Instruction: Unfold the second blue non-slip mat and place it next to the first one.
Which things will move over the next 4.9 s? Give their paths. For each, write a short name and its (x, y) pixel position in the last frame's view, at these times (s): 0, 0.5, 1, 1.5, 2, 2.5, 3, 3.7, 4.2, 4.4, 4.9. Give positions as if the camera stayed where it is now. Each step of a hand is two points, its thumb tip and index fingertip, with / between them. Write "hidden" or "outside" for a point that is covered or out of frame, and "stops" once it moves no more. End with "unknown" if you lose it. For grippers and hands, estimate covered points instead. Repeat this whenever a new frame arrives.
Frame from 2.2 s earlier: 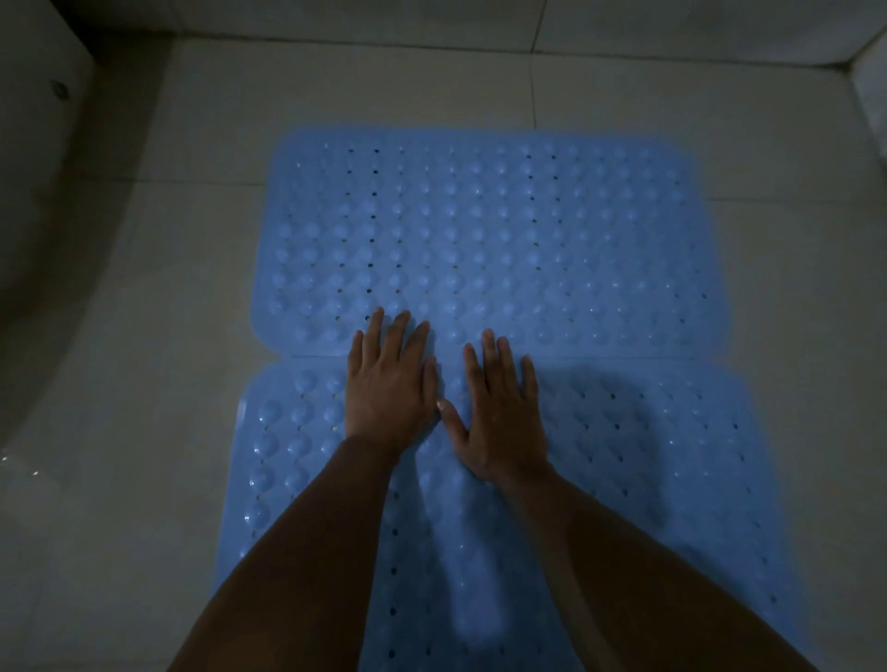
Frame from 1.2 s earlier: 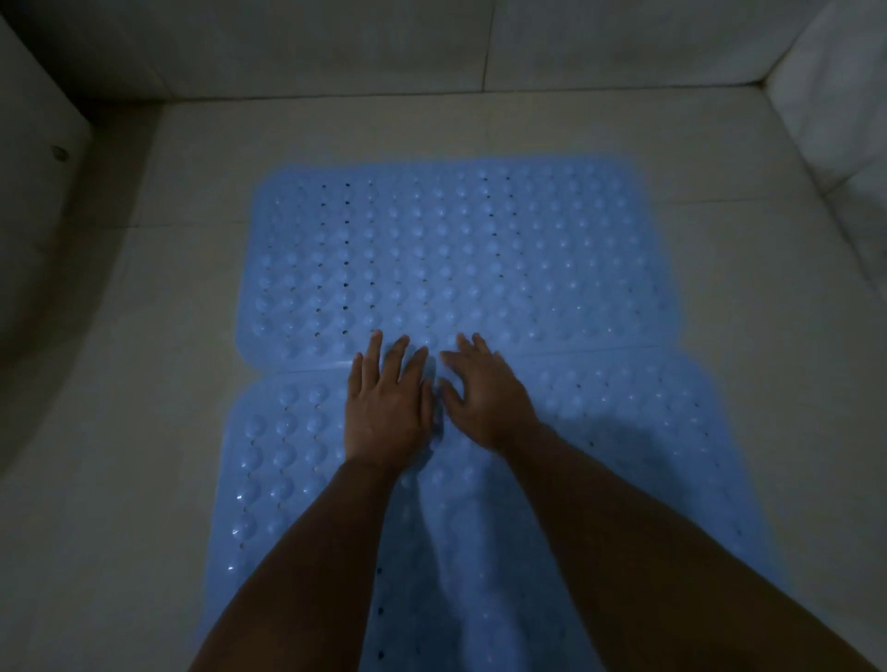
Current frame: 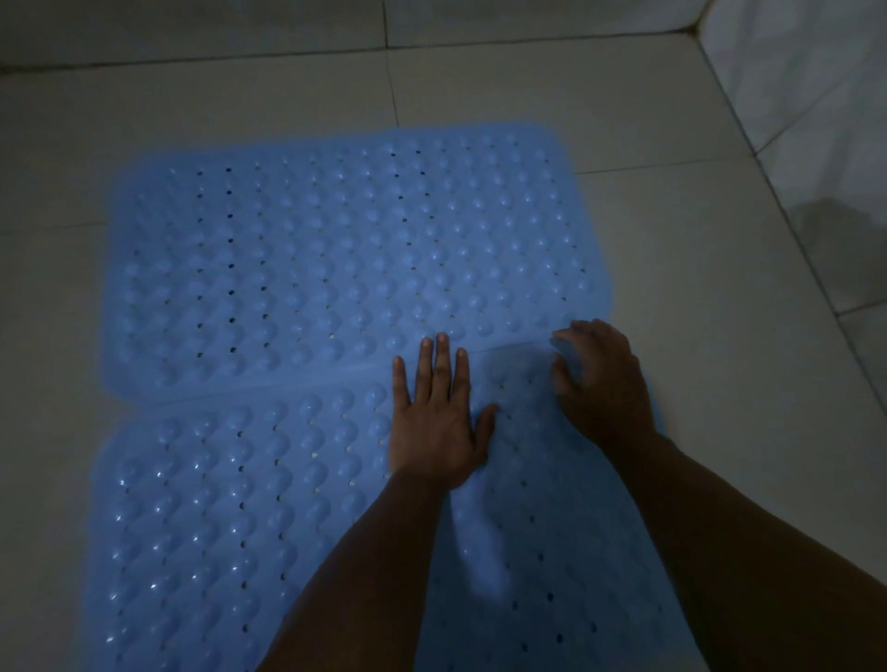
left hand: (492, 403)/(457, 350) (492, 405)/(456, 350) (449, 365)/(440, 328) (417, 348)/(403, 316) (430, 365)/(417, 324) (598, 396)/(567, 342) (608, 397)/(577, 340) (596, 386)/(578, 331) (535, 349)/(526, 312) (539, 343)/(531, 307) (539, 356)/(531, 329)
right hand: (560, 358)/(563, 337) (527, 353)/(528, 337) (462, 388)/(480, 338) (455, 388)/(479, 337) (465, 376)/(486, 322) (661, 339)/(669, 309) (643, 357)/(639, 340) (632, 362)/(624, 342) (554, 404)/(585, 347) stops

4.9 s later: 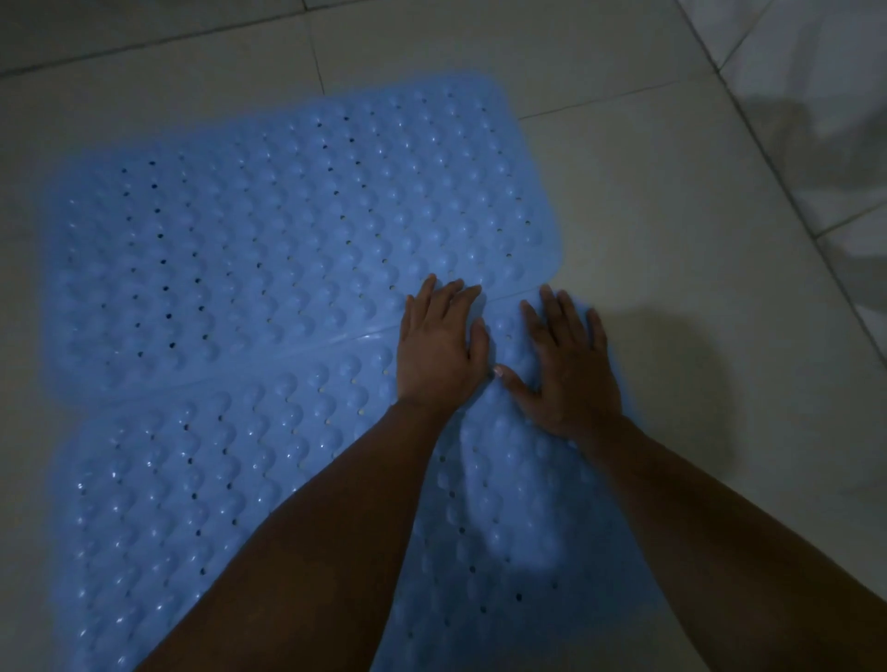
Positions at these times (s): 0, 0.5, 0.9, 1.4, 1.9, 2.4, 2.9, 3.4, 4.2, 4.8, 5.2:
left hand: (475, 319)/(470, 292) (481, 328)/(478, 297) (494, 331)/(487, 306) (473, 357)/(466, 328) (544, 392)/(517, 336) (546, 390)/(515, 334) (433, 368)/(428, 338) (358, 378)/(354, 349) (357, 405)/(352, 369) (434, 423)/(400, 367) (434, 428)/(402, 367)
right hand: (503, 363)/(532, 304) (506, 391)/(533, 324) (511, 395)/(536, 328) (510, 393)/(529, 329) (563, 313)/(569, 299) (574, 324)/(580, 312) (503, 343)/(507, 327) (397, 427)/(425, 362) (403, 408)/(425, 363) (444, 352)/(450, 328) (436, 350)/(445, 326)

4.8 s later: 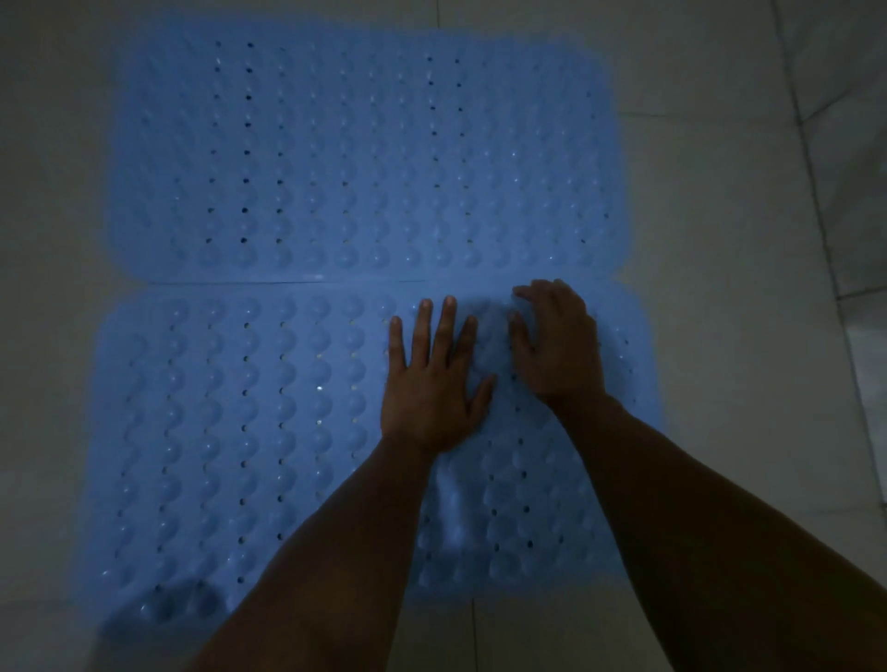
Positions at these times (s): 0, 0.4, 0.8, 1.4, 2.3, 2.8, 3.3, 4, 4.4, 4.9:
left hand: (489, 376)/(465, 318) (488, 381)/(466, 319) (335, 349)/(335, 315) (287, 348)/(284, 315) (354, 371)/(339, 326) (375, 375)/(347, 321) (369, 378)/(348, 327) (144, 395)/(146, 360) (119, 397)/(121, 364) (152, 408)/(156, 369)
right hand: (516, 313)/(522, 293) (515, 309)/(522, 289) (395, 347)/(404, 314) (335, 380)/(375, 323) (389, 343)/(399, 302) (392, 316)/(398, 278) (371, 310)/(375, 280) (204, 408)/(241, 342) (205, 401)/(239, 335) (207, 372)/(225, 326)

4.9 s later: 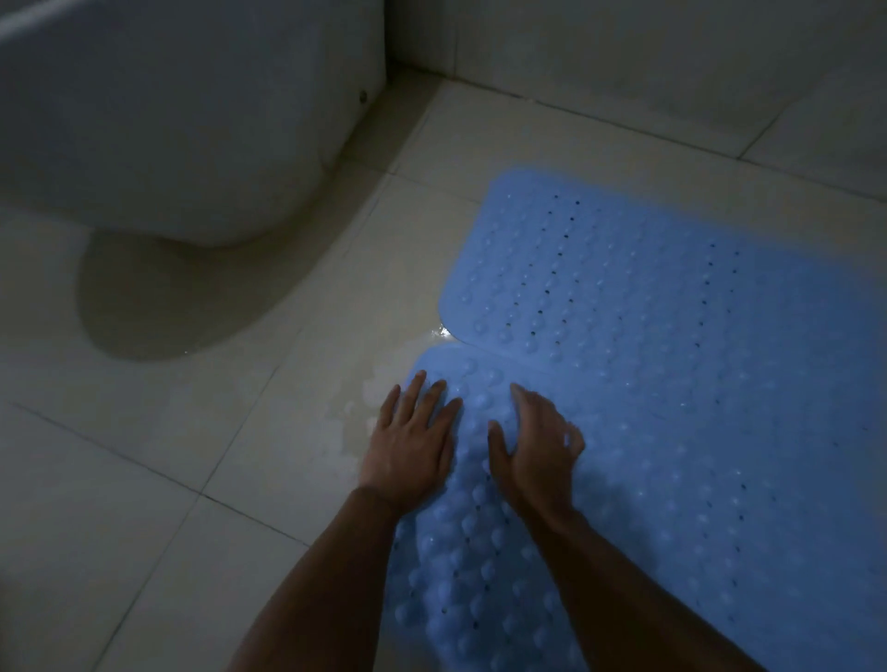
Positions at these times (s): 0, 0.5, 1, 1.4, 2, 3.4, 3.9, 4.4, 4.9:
left hand: (449, 434)/(451, 404) (499, 438)/(485, 389) (499, 437)/(485, 385) (458, 456)/(454, 410) (462, 478)/(452, 422) (441, 445)/(436, 413) (530, 506)/(524, 466) (591, 542)/(571, 475) (599, 536)/(575, 483)
right hand: (494, 424)/(513, 394) (535, 413)/(540, 389) (538, 415)/(541, 390) (529, 428)/(530, 402) (533, 447)/(535, 424) (451, 493)/(487, 446) (603, 481)/(599, 446) (638, 495)/(640, 469) (657, 518)/(656, 501)

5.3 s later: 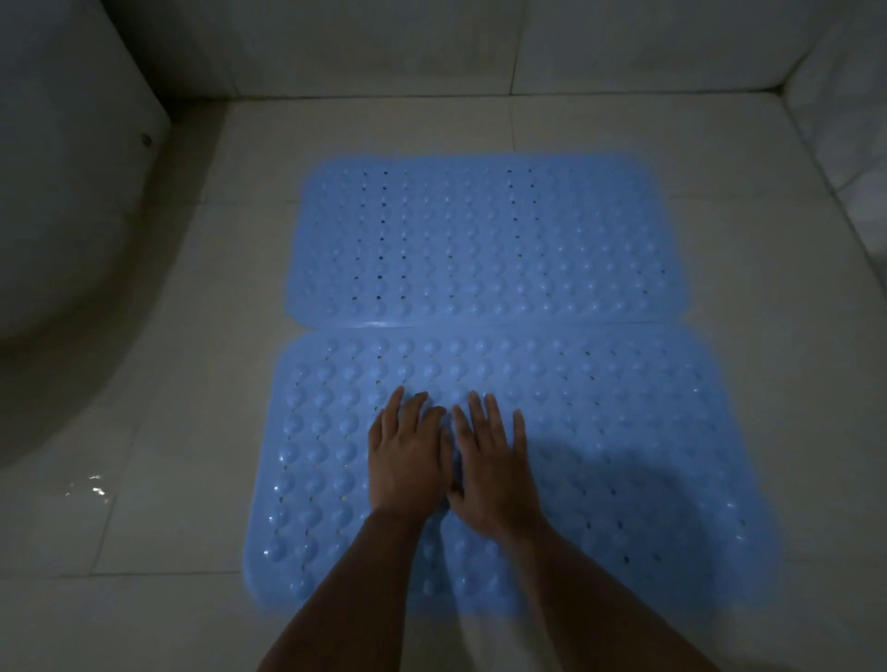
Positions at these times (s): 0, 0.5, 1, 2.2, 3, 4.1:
left hand: (440, 429)/(437, 416) (421, 428)/(416, 408) (495, 445)/(487, 421) (568, 432)/(549, 387) (536, 430)/(522, 390) (711, 489)/(670, 412)
right hand: (449, 476)/(461, 412) (441, 461)/(460, 410) (530, 383)/(529, 374) (588, 423)/(589, 409) (555, 452)/(575, 411) (741, 406)/(734, 410)

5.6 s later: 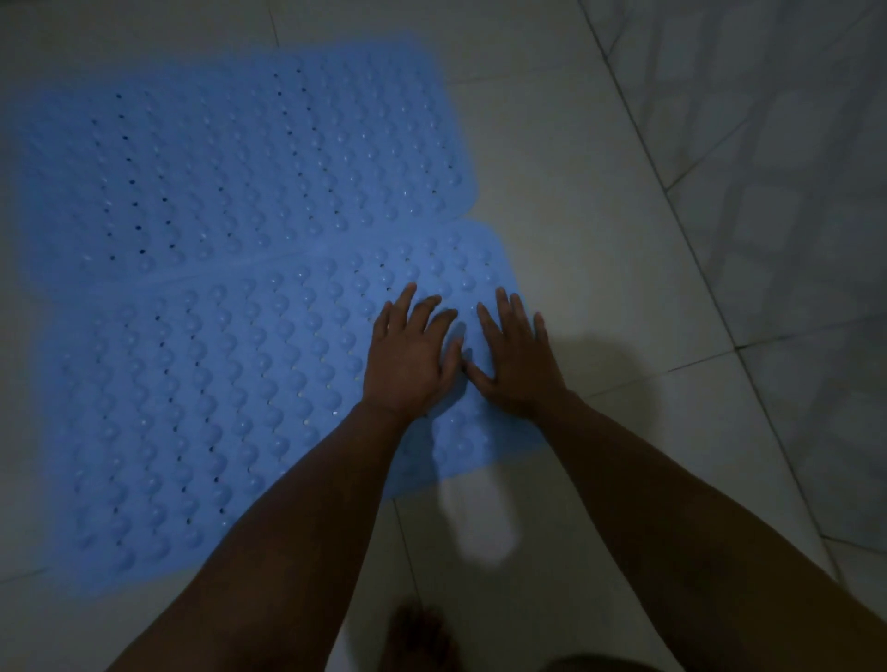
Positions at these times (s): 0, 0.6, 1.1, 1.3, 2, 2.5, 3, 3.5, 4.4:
left hand: (452, 336)/(445, 312) (448, 363)/(440, 338) (499, 393)/(483, 347) (509, 393)/(486, 343) (379, 389)/(379, 364) (350, 393)/(347, 366) (356, 391)/(349, 360) (431, 427)/(391, 375) (254, 428)/(255, 398)
right hand: (468, 361)/(487, 311) (471, 384)/(492, 332) (478, 299)/(488, 292) (474, 290)/(480, 287) (405, 396)/(414, 346) (375, 433)/(394, 368) (367, 412)/(388, 357) (417, 346)/(415, 330) (304, 446)/(306, 404)

